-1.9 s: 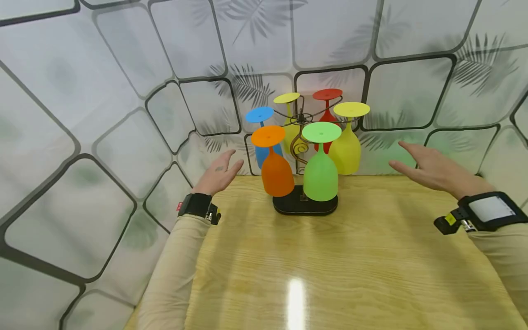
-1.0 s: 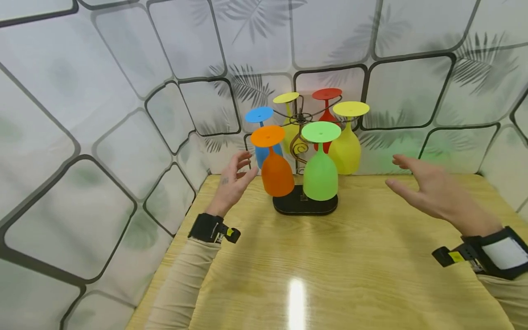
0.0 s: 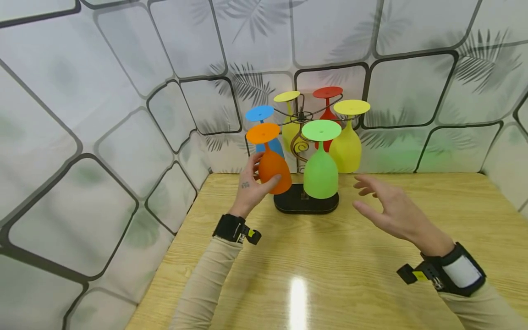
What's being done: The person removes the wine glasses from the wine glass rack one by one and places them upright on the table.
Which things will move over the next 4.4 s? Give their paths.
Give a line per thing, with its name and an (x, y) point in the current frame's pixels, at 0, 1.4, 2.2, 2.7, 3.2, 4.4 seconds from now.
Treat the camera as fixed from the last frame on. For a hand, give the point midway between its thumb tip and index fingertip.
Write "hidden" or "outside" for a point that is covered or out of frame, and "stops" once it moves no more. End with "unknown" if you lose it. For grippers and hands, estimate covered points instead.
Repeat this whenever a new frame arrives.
orange plastic wine glass: (272, 163) (280, 159) (283, 164) (279, 170) (279, 177) (311, 209)
left hand: (272, 164) (281, 159) (284, 165) (279, 171) (280, 177) (311, 208)
right hand: (353, 189) (347, 195) (342, 199) (338, 202) (337, 200) (321, 227)

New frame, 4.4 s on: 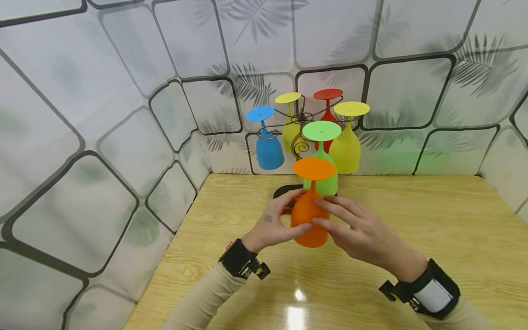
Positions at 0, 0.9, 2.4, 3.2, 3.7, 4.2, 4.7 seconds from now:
orange plastic wine glass: (311, 208) (319, 217) (327, 218) (320, 229) (319, 231) stops
left hand: (311, 206) (317, 211) (317, 217) (312, 219) stops

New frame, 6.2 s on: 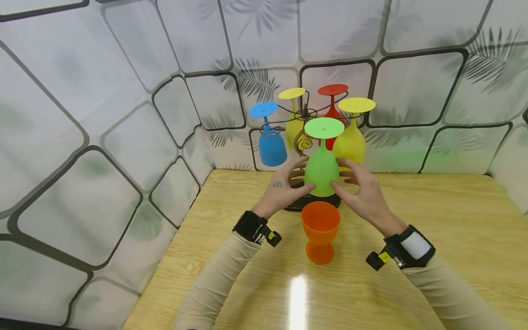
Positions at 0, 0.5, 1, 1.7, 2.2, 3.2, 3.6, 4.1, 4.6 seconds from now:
green plastic wine glass: (323, 162) (318, 165) (314, 162) (321, 159) (331, 162) (340, 170) (341, 174) (342, 179) (352, 181)
left hand: (312, 172) (310, 175) (308, 169) (315, 166) (324, 167) (334, 176) stops
right hand: (334, 172) (330, 175) (325, 171) (332, 168) (341, 171) (353, 179) (349, 181) (341, 188) (348, 188)

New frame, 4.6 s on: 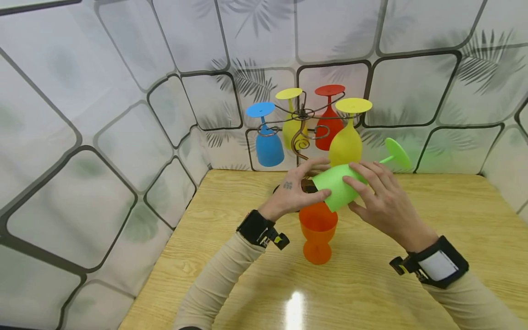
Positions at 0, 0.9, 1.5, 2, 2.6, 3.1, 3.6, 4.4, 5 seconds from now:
green plastic wine glass: (349, 181) (359, 187) (356, 200) (351, 209) (351, 215) (348, 218) stops
left hand: (330, 177) (337, 181) (341, 186) (342, 192) (342, 199) (340, 201) (339, 202) (340, 205) (339, 207)
right hand: (346, 188) (362, 188) (360, 196) (355, 203) (355, 209) (352, 212) stops

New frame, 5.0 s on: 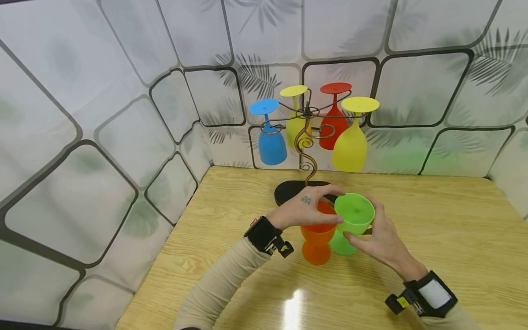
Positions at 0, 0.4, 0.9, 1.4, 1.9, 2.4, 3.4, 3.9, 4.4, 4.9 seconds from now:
blue plastic wine glass: (271, 137) (271, 137) (271, 137) (269, 136) (269, 137) (268, 135) (278, 137) (274, 141) (270, 143) (264, 147)
left hand: (343, 208) (336, 198) (287, 161) (268, 140) (270, 138) (269, 135) (279, 137) (275, 142) (270, 144) (264, 148)
right hand: (354, 216) (355, 215) (367, 198) (363, 179) (351, 179) (348, 180) (348, 183) stops

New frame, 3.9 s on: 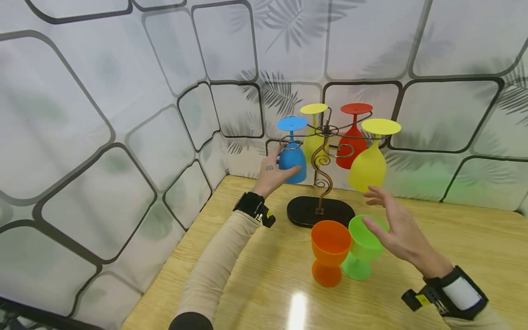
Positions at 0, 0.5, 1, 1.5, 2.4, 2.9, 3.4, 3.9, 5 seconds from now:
blue plastic wine glass: (292, 154) (288, 156) (281, 160) (278, 165) (285, 177) (302, 184) (328, 187) (366, 191) (410, 202)
left hand: (293, 155) (287, 157) (282, 161) (279, 166) (285, 178) (301, 184) (327, 187) (363, 189) (394, 198)
right hand: (365, 202) (365, 203) (364, 204) (363, 206) (359, 207) (353, 211) (356, 214) (380, 212) (401, 219)

